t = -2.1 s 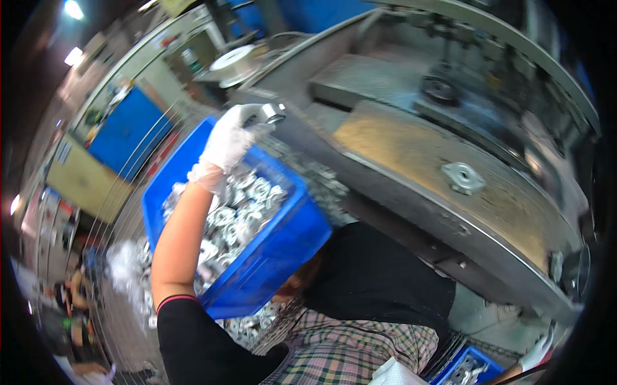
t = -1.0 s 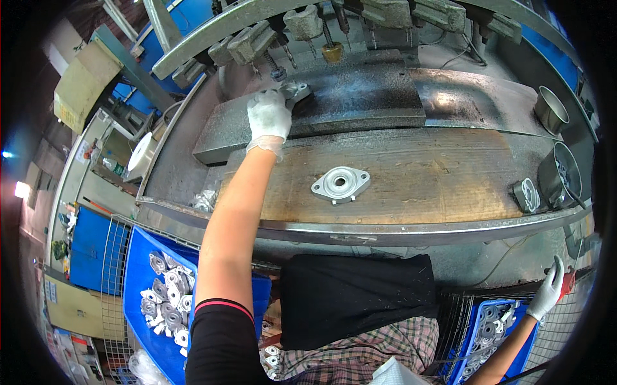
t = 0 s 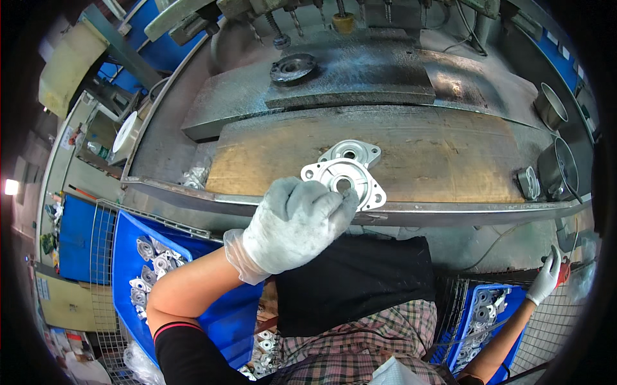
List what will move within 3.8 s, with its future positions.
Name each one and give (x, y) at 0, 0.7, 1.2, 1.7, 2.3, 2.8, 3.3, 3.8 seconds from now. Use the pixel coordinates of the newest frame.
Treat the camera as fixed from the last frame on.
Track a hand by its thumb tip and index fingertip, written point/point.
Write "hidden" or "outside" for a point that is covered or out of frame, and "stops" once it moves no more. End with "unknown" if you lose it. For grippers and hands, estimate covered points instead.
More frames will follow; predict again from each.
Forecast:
silver cast metal flange: (344, 185) (352, 188) (355, 188) (354, 187) (351, 187) (349, 184) (305, 87) (298, 63)
left hand: (327, 216)/(351, 200) (329, 219)/(353, 201) (329, 217)/(353, 200) (327, 216)/(354, 199) (326, 214)/(355, 197) (327, 211)/(352, 192) (305, 102)/(301, 89) (282, 72)/(289, 65)

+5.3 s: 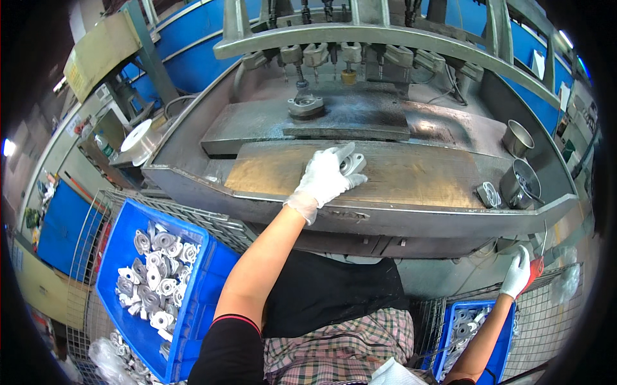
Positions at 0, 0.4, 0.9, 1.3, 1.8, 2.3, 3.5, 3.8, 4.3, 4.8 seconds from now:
silver cast metal flange: (351, 164) (348, 227) (336, 265) (319, 255) stops
red air blow gun: (535, 269) (533, 271) (537, 269) (522, 245) (370, 280) (356, 275) (357, 273) (347, 269) (343, 257) (351, 255)
left hand: (359, 182)/(348, 148) (341, 223)/(356, 204) (321, 250)/(340, 250) (306, 243)/(321, 243) (308, 244)/(321, 245) (307, 244)/(321, 245) (308, 245)/(322, 245) (309, 246)/(321, 244) (311, 247)/(323, 245) (310, 246)/(326, 247)
right hand: (519, 256)/(523, 248) (540, 283)/(548, 280) (533, 277)/(530, 277) (511, 254)/(514, 247) (369, 292)/(380, 285) (360, 287)/(370, 279) (362, 285)/(371, 277) (353, 280)/(362, 273) (348, 268)/(356, 262) (355, 266)/(362, 261)

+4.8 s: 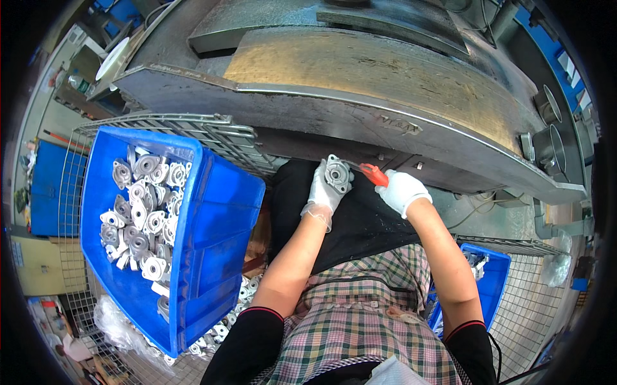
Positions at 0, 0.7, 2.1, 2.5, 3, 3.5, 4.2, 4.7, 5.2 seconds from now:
silver cast metal flange: (336, 174) (335, 175) (336, 174) (365, 183) (396, 194) (406, 189) (411, 175) (370, 88) (335, 48)
red air blow gun: (375, 175) (366, 177) (389, 209) (528, 220) (555, 249) (548, 241) stops
left hand: (322, 160)/(341, 162) (321, 160)/(338, 159) (322, 160)/(340, 161) (337, 162)/(372, 160) (361, 167)/(409, 162) (369, 160)/(414, 160) (371, 145)/(417, 145) (339, 49)/(378, 55) (309, 20)/(342, 26)
right hand: (379, 189)/(386, 183) (371, 191)/(379, 185) (393, 221)/(402, 213) (512, 222)/(517, 214) (550, 244)/(555, 245) (561, 230)/(566, 230) (545, 175)/(555, 166) (550, 172)/(560, 170) (563, 169)/(561, 165)

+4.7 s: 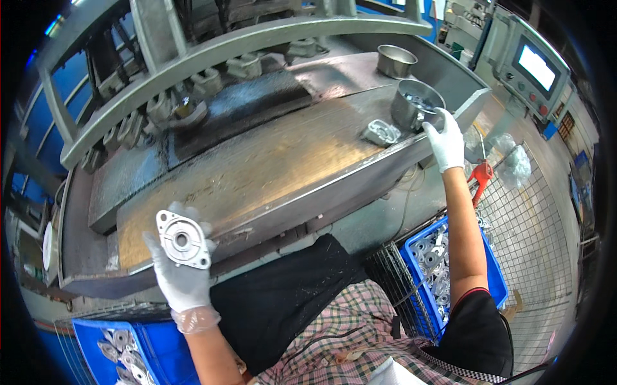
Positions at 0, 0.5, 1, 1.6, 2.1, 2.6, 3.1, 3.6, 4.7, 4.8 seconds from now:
silver cast metal flange: (182, 240) (159, 209) (161, 209) (167, 201) stops
dark-handled brush: (424, 110) (431, 109) (451, 116) (303, 46) (265, 63) (250, 84) (225, 98) (200, 112) (221, 115) (308, 91)
left hand: (143, 235)/(175, 205) (131, 203)/(154, 186) (132, 204)/(154, 189) (140, 196)/(161, 184) stops
right hand: (426, 124)/(437, 110) (441, 103)/(438, 102) (464, 127)/(463, 114) (322, 49)/(320, 39) (283, 63)/(284, 54) (265, 87)/(269, 77) (239, 99)/(246, 90) (205, 114)/(209, 105) (248, 114)/(251, 101) (329, 98)/(330, 87)

